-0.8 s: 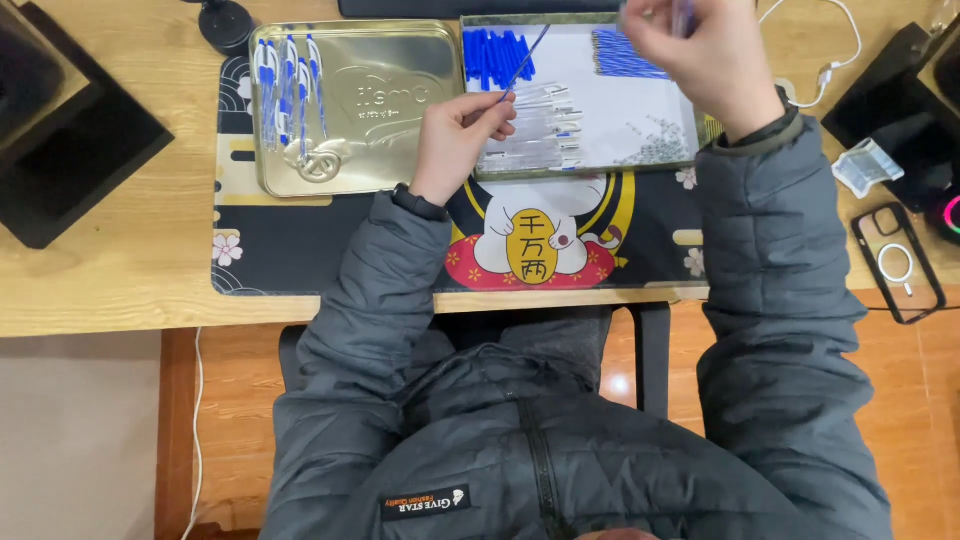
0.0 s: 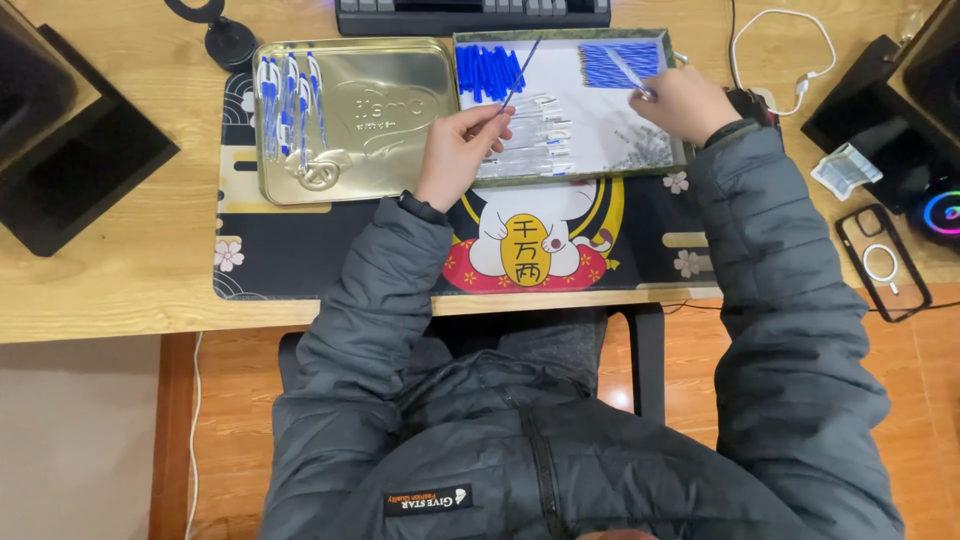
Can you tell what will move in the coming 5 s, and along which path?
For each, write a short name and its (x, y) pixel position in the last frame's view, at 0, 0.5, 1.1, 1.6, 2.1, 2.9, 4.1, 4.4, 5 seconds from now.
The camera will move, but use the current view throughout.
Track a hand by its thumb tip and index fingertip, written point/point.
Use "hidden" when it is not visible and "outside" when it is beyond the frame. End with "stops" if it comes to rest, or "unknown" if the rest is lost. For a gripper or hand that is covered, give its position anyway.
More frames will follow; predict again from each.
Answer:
thin blue pen refill: (521, 73) (507, 118) (586, 71) (636, 40) (594, 56) hidden (567, 86) (546, 131) (552, 132)
clear pen barrel: (627, 71) (534, 64) (607, 42) (634, 20) (546, 45) (535, 115) hidden hidden hidden
clear pen with white and blue clip: (317, 96) (317, 96) (317, 96) (317, 96) (314, 78) (355, 78) (490, 78) (475, 89) (491, 91)
left hand: (506, 119)/(514, 117) (519, 136)/(528, 134) (510, 122)/(527, 123) (360, 89)/(354, 74) (339, 122)/(348, 106) (356, 115)/(345, 73) (486, 105)/(491, 95) (481, 104)/(476, 88) (486, 105)/(479, 88)
right hand: (626, 104)/(651, 117) (508, 110)/(500, 100) (615, 56)/(630, 50) (618, 38)/(634, 39) (578, 71)/(579, 41) (541, 131)/(537, 116) (568, 79)/(540, 84) (513, 118)/(499, 109) (512, 113)/(494, 104)

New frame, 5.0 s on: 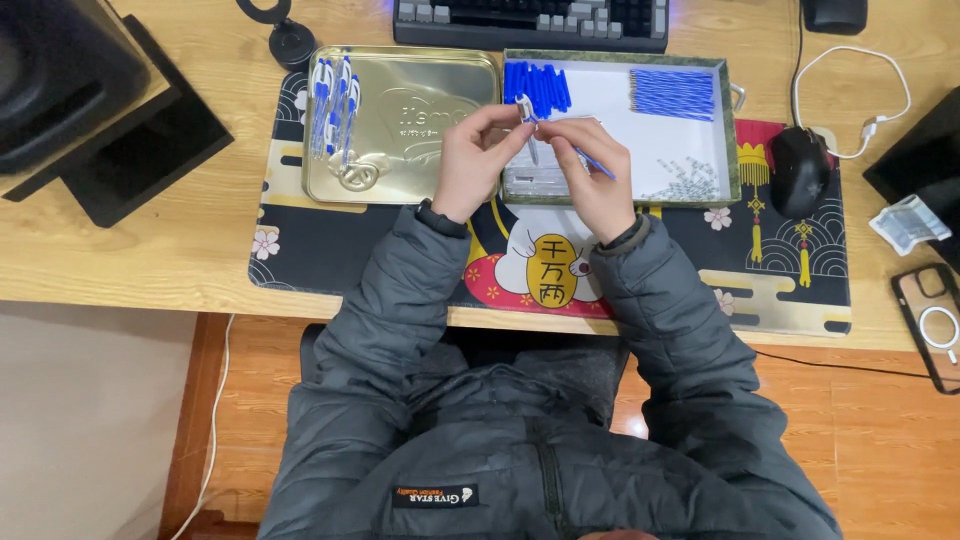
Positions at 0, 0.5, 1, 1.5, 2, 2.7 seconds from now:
thin blue pen refill: (591, 160) (605, 128) (638, 115) (589, 33) (543, 43) (607, 49)
clear pen with white and blue clip: (530, 126) (518, 116) (531, 135) (499, 92) (463, 90) (504, 84)
left hand: (528, 125)/(523, 107) (531, 131)/(521, 116) (545, 145)/(537, 133) (513, 114)/(515, 102) (487, 100)/(483, 79) (497, 104)/(498, 88)
right hand: (553, 137)/(535, 127) (619, 109)/(579, 122) (587, 113)/(580, 102) (560, 48)/(570, 58) (519, 56)/(529, 92) (540, 65)/(534, 63)

